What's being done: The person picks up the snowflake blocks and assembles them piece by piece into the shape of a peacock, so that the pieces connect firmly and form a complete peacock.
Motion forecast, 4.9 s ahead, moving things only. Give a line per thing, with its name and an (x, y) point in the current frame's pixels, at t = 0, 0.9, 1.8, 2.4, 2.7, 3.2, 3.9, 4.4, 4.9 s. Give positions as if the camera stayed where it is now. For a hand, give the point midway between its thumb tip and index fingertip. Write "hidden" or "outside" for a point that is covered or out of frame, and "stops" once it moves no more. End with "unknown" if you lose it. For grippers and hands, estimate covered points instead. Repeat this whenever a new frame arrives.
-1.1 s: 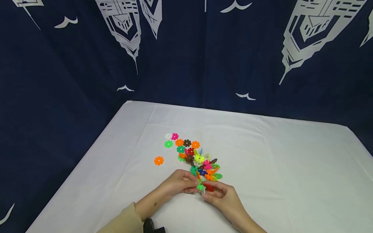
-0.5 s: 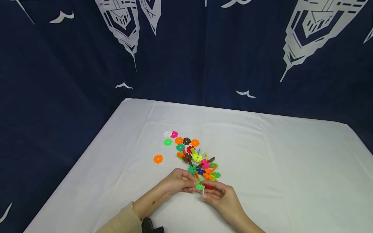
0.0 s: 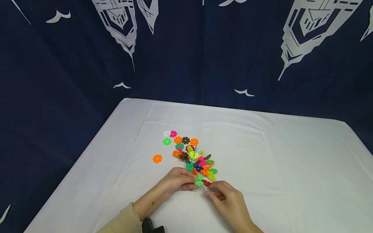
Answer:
multicolored snowflake block assembly: (196, 165) (192, 164) (227, 146) (246, 142) stops
left hand: (201, 180) (198, 181) (232, 163) (247, 154) (246, 155) (242, 157) (172, 147) (168, 137) (170, 135)
right hand: (211, 193) (208, 192) (243, 175) (256, 166) (254, 165) (254, 166) (256, 167) (230, 156) (199, 143)

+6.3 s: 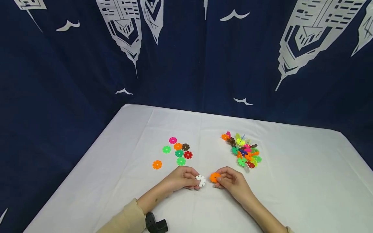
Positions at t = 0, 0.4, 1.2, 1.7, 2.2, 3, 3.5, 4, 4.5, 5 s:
white snowflake block: (200, 181) (200, 180) (202, 180) (202, 181) (201, 182) (204, 178) (208, 177) (211, 173) (214, 173) (213, 176)
orange snowflake block: (215, 177) (212, 178) (211, 178) (210, 181) (208, 181) (211, 176) (216, 174) (218, 171) (223, 171) (221, 175)
orange snowflake block: (157, 164) (157, 164) (157, 164) (157, 164) (157, 164) (157, 164) (157, 164) (158, 163) (192, 172) (201, 176)
left hand: (204, 181) (205, 180) (205, 178) (206, 180) (206, 179) (204, 176) (164, 161) (164, 165) (195, 172) (205, 177)
right hand: (220, 176) (218, 178) (217, 179) (216, 182) (214, 183) (217, 176) (220, 174) (222, 172) (223, 172) (218, 175)

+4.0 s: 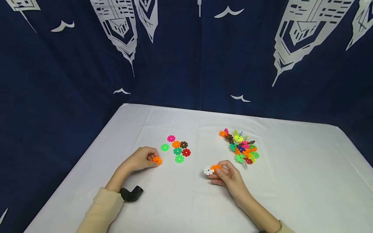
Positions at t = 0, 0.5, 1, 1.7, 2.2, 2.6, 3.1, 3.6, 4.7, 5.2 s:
orange snowflake block: (157, 161) (190, 170) (199, 173) (199, 173) (199, 172) (199, 171) (198, 169) (197, 169) (198, 172) (200, 173)
left hand: (162, 164) (194, 169) (203, 174) (203, 173) (204, 175) (203, 174) (202, 172) (202, 171) (202, 174) (203, 176)
right hand: (220, 168) (221, 169) (216, 172) stops

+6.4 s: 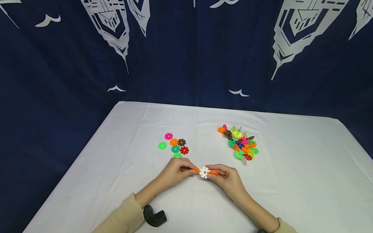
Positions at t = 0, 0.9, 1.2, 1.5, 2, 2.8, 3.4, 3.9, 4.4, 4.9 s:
white snowflake block: (205, 172) (204, 173) (205, 172) (205, 172) (205, 172) (205, 173) (208, 170) (211, 168) (208, 170) (206, 172)
orange snowflake block: (213, 173) (213, 173) (214, 172) (214, 172) (214, 172) (214, 172) (216, 167) (219, 166) (216, 168) (214, 170)

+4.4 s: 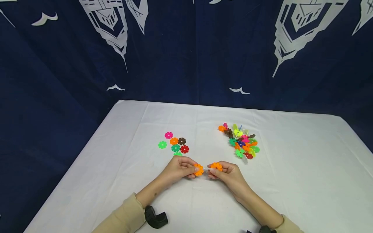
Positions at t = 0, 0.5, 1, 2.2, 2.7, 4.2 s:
orange snowflake block: (216, 167) (215, 169) (215, 172) (216, 175) (218, 171) (218, 174)
right hand: (214, 169) (212, 171) (211, 174) (209, 175) (212, 171) (211, 173)

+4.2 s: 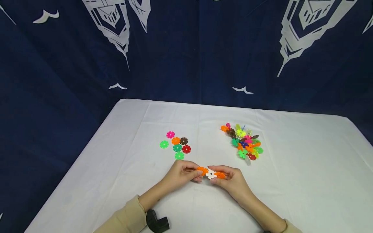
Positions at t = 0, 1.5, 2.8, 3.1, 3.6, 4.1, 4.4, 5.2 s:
white snowflake block: (211, 174) (210, 169) (214, 166) (214, 166) (214, 166) (214, 167) stops
orange snowflake block: (220, 175) (219, 169) (223, 165) stops
light green snowflake block: (180, 155) (180, 155) (180, 155) (180, 155) (180, 160) (181, 166) (186, 157) (201, 171)
left hand: (207, 174) (206, 170) (192, 155) (180, 150) (183, 157) (186, 166) (195, 164) (206, 172)
right hand: (213, 174) (214, 168) (216, 166) stops

